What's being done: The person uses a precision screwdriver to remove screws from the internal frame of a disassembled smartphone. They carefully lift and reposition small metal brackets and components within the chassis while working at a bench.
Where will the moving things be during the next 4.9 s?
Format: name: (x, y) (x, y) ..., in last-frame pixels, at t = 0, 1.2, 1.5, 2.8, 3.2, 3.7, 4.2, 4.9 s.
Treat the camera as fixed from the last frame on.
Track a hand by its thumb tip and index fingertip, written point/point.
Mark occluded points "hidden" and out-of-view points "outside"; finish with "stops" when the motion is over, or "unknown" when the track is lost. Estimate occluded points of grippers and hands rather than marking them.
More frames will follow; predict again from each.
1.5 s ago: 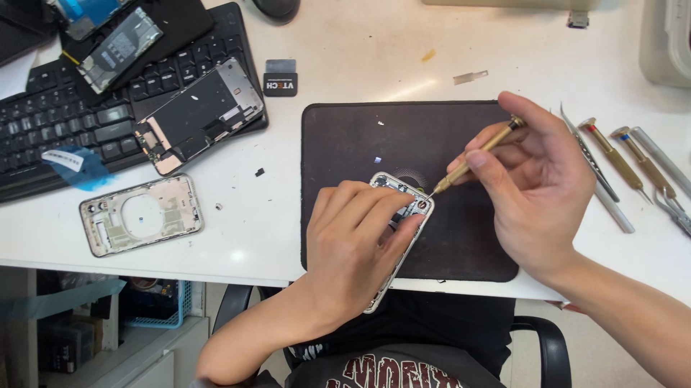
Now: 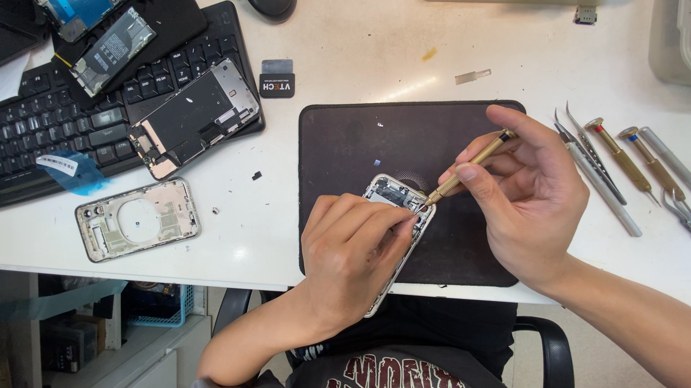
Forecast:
white phone chassis with charging coil: (395, 235) (376, 244) (364, 262) (364, 273) (360, 272) (360, 277) stops
brass screwdriver with dark band: (466, 171) (493, 166) (498, 186) (437, 257) (429, 258) (419, 268) (409, 262) (398, 273)
left hand: (414, 222)/(408, 215) (378, 305)/(319, 241) (344, 318)/(298, 232) (386, 334)/(375, 272) (388, 324)/(378, 272) (388, 333)/(379, 274) (389, 338)/(382, 271) (392, 344)/(380, 273)
right hand: (464, 168)/(488, 114) (490, 159)/(534, 109) (496, 179)/(554, 135) (402, 264)/(410, 244) (405, 272)/(402, 247) (404, 281)/(393, 259) (398, 266)/(386, 253) (394, 265)/(375, 271)

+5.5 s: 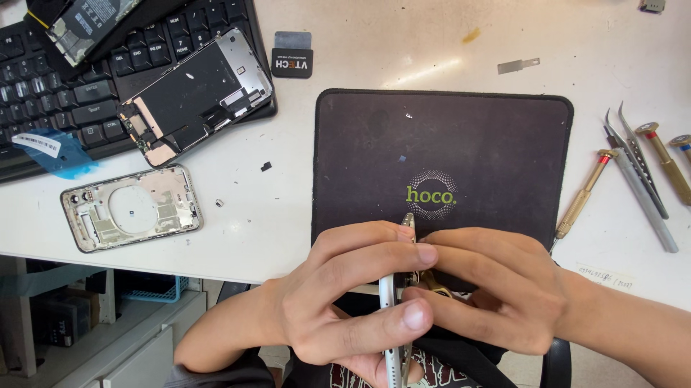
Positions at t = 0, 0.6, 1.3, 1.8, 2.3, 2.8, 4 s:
brass screwdriver with dark band: (433, 285) (431, 293) (433, 294) (432, 292) (435, 300) (433, 290) (504, 61)
left hand: (432, 375)/(428, 301) (429, 378)/(429, 300) (425, 381)/(431, 302) (428, 377)/(433, 302) (426, 377)/(429, 305) (418, 362)/(431, 302) (414, 361)/(393, 289)
right hand: (423, 277)/(415, 280) (425, 280)/(413, 289) (430, 291)/(418, 294) (428, 282)/(415, 287) (436, 291)/(420, 296) (435, 283)/(419, 290) (492, 62)/outside

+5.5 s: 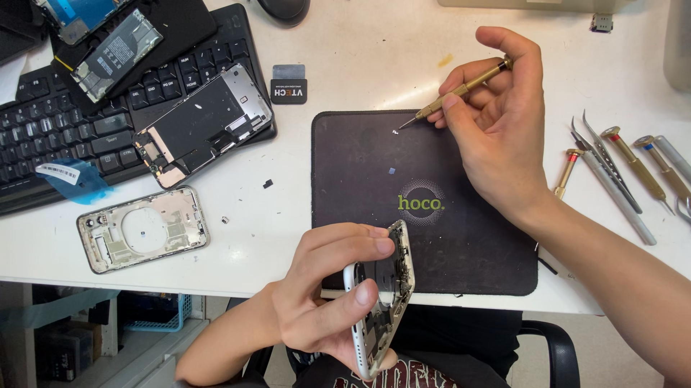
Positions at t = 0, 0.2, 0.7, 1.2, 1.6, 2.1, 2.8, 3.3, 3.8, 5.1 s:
brass screwdriver with dark band: (456, 94) (455, 93) (454, 95) (474, 253) hidden hidden hidden hidden (406, 271) hidden
left hand: (405, 366)/(376, 281) (407, 366)/(374, 282) (404, 366)/(373, 281) (403, 365)/(375, 283) (409, 379)/(374, 259) (412, 366)/(375, 255) (409, 370)/(376, 256) (407, 367)/(378, 253) (404, 373)/(373, 254) (405, 366)/(371, 257)
right hand: (449, 95)/(480, 42) (449, 95)/(480, 43) (449, 96)/(477, 43) (457, 259)/(442, 234) (423, 264)/(426, 254) (422, 259)/(420, 247) (404, 294)/(389, 269) (408, 287)/(385, 263) (399, 281)/(386, 269) (403, 275)/(393, 261)

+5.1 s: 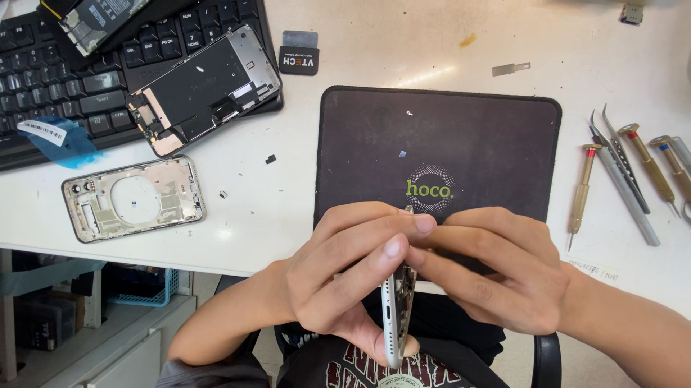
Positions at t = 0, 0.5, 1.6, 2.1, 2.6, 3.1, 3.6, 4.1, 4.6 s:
white phone chassis with charging coil: (399, 290) (398, 291) (411, 278) (451, 233) stops
brass screwdriver with dark band: hidden hidden (640, 238) (574, 120) (654, 46) (638, 164) (619, 180) stops
brass screwdriver with red band: (581, 194) (581, 194) (581, 194) (581, 194) (581, 194) (581, 194) (624, 165) (685, 245) (487, 41)
left hand: (423, 352)/(401, 236) (423, 353)/(400, 238) (432, 328)/(420, 311) (481, 318)/(478, 258) (410, 230)/(409, 190) (406, 222)/(409, 191) (404, 222)/(408, 193) (408, 223)/(410, 191) (399, 222)/(399, 187)
right hand: (421, 259)/(415, 243) (430, 271)/(408, 251) (605, 148)/(600, 107) (514, 79)/(549, 54) (579, 64)/(631, 13) (550, 173)/(579, 145) (592, 182)/(609, 172) (606, 230)/(640, 216) (451, 71)/outside

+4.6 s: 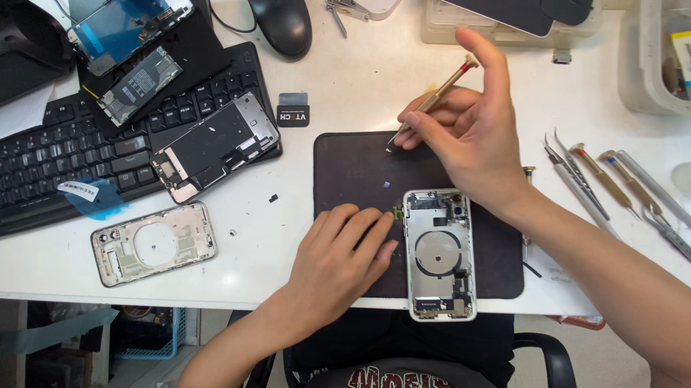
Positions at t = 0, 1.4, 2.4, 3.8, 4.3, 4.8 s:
brass screwdriver with red band: (433, 101) (464, 132) (473, 162) (510, 152) (477, 190) (473, 186)
left hand: (391, 247)/(388, 217) (398, 233)/(395, 202) (425, 244)/(430, 200) (411, 248)/(422, 199) (425, 232)/(426, 195) (431, 237)/(431, 202)
right hand: (420, 118)/(460, 43) (452, 155)/(489, 68) (461, 182)/(496, 109) (498, 163)/(533, 95) (455, 204)/(493, 137) (448, 202)/(485, 137)

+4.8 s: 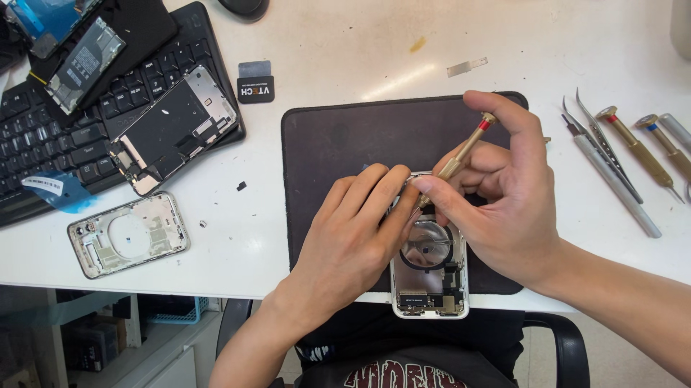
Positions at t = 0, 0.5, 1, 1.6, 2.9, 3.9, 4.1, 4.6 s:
right hand: (427, 182)/(468, 101) (429, 182)/(468, 103) (427, 182)/(465, 101) (428, 182)/(463, 102) (429, 175)/(480, 118) (421, 180)/(457, 124) (422, 180)/(454, 125) (421, 182)/(447, 122)

